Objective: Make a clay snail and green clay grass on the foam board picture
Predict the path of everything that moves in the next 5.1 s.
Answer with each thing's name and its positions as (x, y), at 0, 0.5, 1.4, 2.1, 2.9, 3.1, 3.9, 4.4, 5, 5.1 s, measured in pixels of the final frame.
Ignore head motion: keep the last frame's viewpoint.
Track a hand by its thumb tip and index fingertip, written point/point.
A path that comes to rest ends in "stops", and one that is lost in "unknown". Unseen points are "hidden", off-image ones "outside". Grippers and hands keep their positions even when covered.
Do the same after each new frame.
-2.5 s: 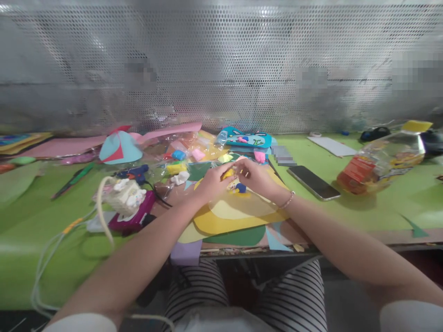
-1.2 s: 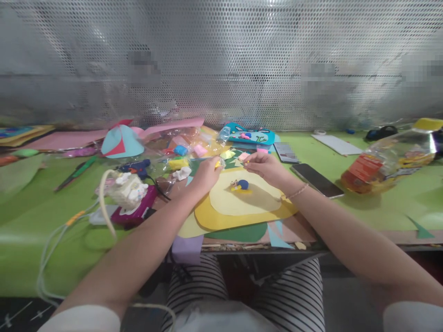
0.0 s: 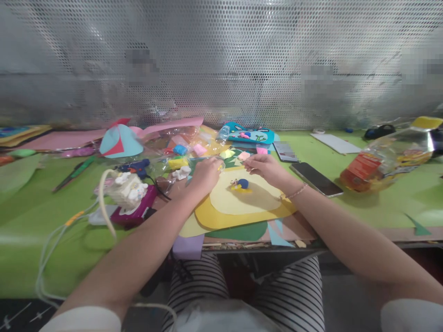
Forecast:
tiny piece of yellow clay: hidden (243, 169) (239, 170) (239, 171) (239, 172) (242, 173) (249, 187) stops
right hand: (244, 161)/(246, 166) (240, 165)/(246, 172) (240, 172)/(240, 168) (240, 178)/(240, 173) (241, 168)/(239, 167) (241, 171)/(243, 169) (249, 187)/(247, 189) stops

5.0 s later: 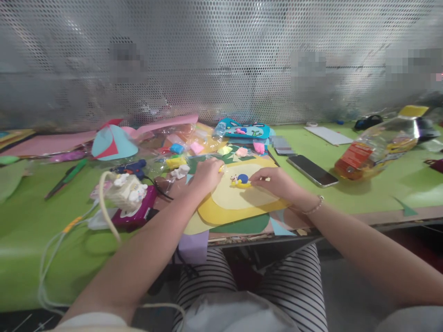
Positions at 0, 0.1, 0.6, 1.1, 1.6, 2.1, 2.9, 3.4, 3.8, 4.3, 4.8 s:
yellow clay in small plastic bag: (221, 169) (221, 169) (222, 169) (222, 169) (217, 170) (213, 171) stops
left hand: (220, 172)/(223, 168) (220, 172)/(223, 168) (221, 173)/(223, 168) (221, 172)/(223, 168) (226, 173)/(226, 161) (249, 192)/(246, 164) (247, 186)/(248, 170) (241, 188)/(241, 165) (243, 191)/(240, 171) stops

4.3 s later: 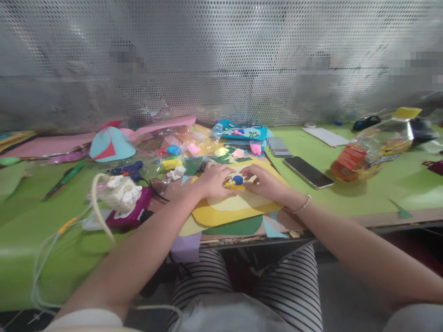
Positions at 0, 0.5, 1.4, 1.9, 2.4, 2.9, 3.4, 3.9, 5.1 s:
left hand: (238, 195)/(236, 173) (237, 192)/(236, 173) (233, 190)/(239, 179) (231, 190)/(242, 185) stops
right hand: (245, 185)/(240, 177) (246, 182)/(245, 181) (249, 204)/(238, 198) (245, 224)/(240, 202) (246, 227)/(242, 202) (248, 208)/(249, 201) (245, 170)/(257, 178) (241, 187)/(249, 187) (242, 184)/(248, 187)

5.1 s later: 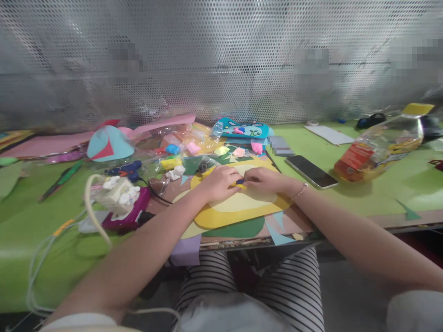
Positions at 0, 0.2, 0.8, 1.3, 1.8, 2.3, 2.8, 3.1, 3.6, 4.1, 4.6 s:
left hand: (240, 189)/(243, 183) (241, 189)/(243, 183) (242, 189)/(243, 183) (243, 187)/(242, 181) (243, 188)/(243, 181) (239, 187)/(242, 181) (239, 188)/(242, 180) (231, 187)/(235, 173) (231, 186)/(233, 173) (216, 168)/(213, 162) (215, 172)/(212, 166)
right hand: (243, 184)/(250, 187) (243, 187)/(250, 187) (243, 182)/(248, 186) (243, 184)/(248, 186) (243, 186)/(250, 186) (242, 188)/(251, 186) (244, 188)/(251, 186) (246, 189)/(251, 187) (241, 189)/(249, 185) (247, 171)/(250, 181) (244, 175)/(251, 182)

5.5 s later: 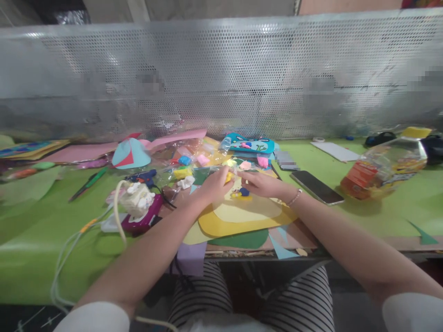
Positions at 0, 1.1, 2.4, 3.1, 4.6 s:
yellow clay in small plastic bag: (229, 176) hidden (199, 171) stops
left hand: (232, 180)/(232, 176) (210, 173)/(205, 162) (189, 170)/(189, 162) (189, 171)/(186, 159) (194, 175)/(192, 166)
right hand: (245, 185)/(231, 176) (252, 175)/(244, 177) (251, 179)/(242, 184) stops

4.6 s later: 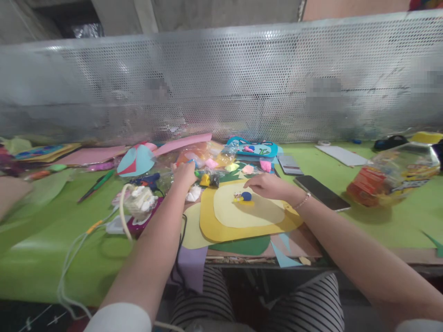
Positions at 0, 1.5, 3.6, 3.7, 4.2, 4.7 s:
black clay in small plastic bag: (215, 181) (212, 165) (216, 175) stops
green clay in small plastic bag: (197, 172) hidden (202, 180) stops
left hand: (197, 179)/(195, 169) (213, 181)/(211, 174) (85, 195)/(70, 190) (86, 198)/(68, 191) (81, 201)/(59, 188) (84, 200)/(72, 194)
right hand: (252, 186)/(244, 190) (254, 184)/(246, 188) (254, 184)/(245, 177) (254, 184)/(245, 177) (254, 185)/(245, 181) (253, 187)/(246, 191)

